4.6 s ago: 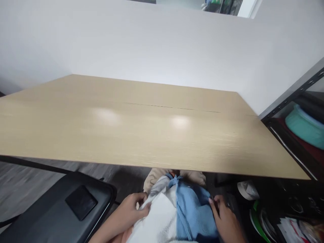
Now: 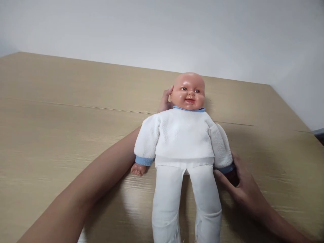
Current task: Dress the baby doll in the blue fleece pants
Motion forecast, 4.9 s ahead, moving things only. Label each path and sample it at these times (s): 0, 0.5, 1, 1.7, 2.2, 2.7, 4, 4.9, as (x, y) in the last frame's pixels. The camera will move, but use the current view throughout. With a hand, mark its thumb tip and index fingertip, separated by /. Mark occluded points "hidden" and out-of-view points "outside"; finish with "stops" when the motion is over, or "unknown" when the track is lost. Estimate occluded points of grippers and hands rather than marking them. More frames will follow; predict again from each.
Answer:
baby doll in white outfit: (184, 150) (183, 144) (183, 144) (184, 143) (184, 141) (187, 141) stops
right hand: (215, 170)/(219, 150) (217, 171)/(219, 150) (217, 172)/(218, 152) (216, 170)/(218, 152) (217, 165)/(218, 149) (231, 180)/(233, 152) outside unknown

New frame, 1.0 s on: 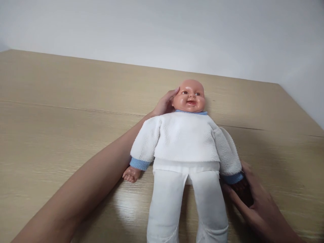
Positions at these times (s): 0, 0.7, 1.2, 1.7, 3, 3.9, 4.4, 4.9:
left hand: (180, 85)/(192, 91) (183, 88)/(193, 92) (183, 90)/(193, 98) (158, 104)/(164, 101) outside unknown
right hand: (225, 185)/(226, 161) (225, 183)/(225, 161) (225, 177)/(226, 157) (244, 198)/(243, 162) outside unknown

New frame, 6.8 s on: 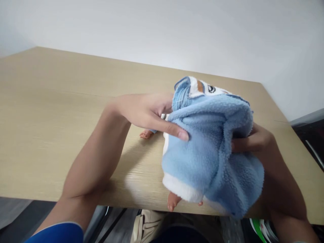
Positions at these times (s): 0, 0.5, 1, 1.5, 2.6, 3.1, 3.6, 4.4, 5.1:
blue fleece pants: (213, 145) (207, 130) (210, 139) (195, 179) (187, 173) (180, 170) (181, 161) (194, 157) (198, 160)

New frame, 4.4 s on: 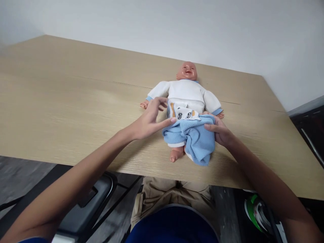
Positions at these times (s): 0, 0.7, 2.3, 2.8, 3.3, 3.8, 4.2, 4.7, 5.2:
blue fleece pants: (191, 133) (195, 134) (199, 137) (200, 132) (201, 126) (200, 126) (202, 135) (205, 149) (203, 146)
left hand: (176, 120)/(172, 103) (194, 134)/(198, 123) (194, 139)/(196, 135) (188, 147)/(199, 137) (191, 135)/(201, 126) (191, 142)/(201, 132) (199, 135)/(202, 131) (196, 147)/(200, 134) (197, 149)/(197, 133)
right hand: (201, 127)/(203, 121) (210, 136)/(206, 132) (215, 153)/(198, 133) (218, 136)/(203, 134) (228, 138)/(219, 133) (209, 129)/(204, 122) (200, 141)/(201, 134) (205, 158)/(207, 157) (206, 152)/(203, 147)

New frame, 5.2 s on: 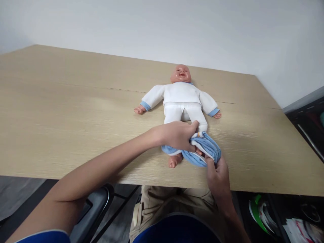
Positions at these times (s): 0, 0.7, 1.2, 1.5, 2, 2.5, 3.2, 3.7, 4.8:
blue fleece pants: (201, 148) (201, 136) (196, 131) (194, 134) (193, 134) (193, 131) (181, 127) (180, 121) (178, 124)
left hand: (196, 152)/(195, 135) (200, 144)/(194, 136) (190, 137)/(181, 128) (182, 131)/(175, 125) (174, 139)/(173, 127) (174, 126)/(173, 124) (166, 106)/(160, 108) (169, 96)/(165, 97) (165, 102)/(160, 108)
right hand: (205, 155)/(202, 149) (208, 141)/(210, 138) (211, 133)/(207, 125) (211, 149)/(204, 126) (215, 143)/(208, 128) (208, 116)/(208, 116) (198, 117)/(198, 117) (193, 103)/(197, 101) (193, 102)/(193, 105)

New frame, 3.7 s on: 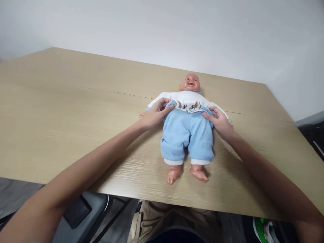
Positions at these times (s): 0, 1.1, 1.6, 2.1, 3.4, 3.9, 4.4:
baby doll in white outfit: (188, 103) (186, 112) (187, 113) (187, 113) (191, 113) (189, 115) (187, 116)
left hand: (178, 105)/(173, 105) (173, 111)/(167, 116) (170, 122)/(168, 121) unknown
right hand: (202, 114)/(205, 111) (202, 112)/(200, 114) (203, 118)/(204, 121) (203, 115)/(199, 114) unknown

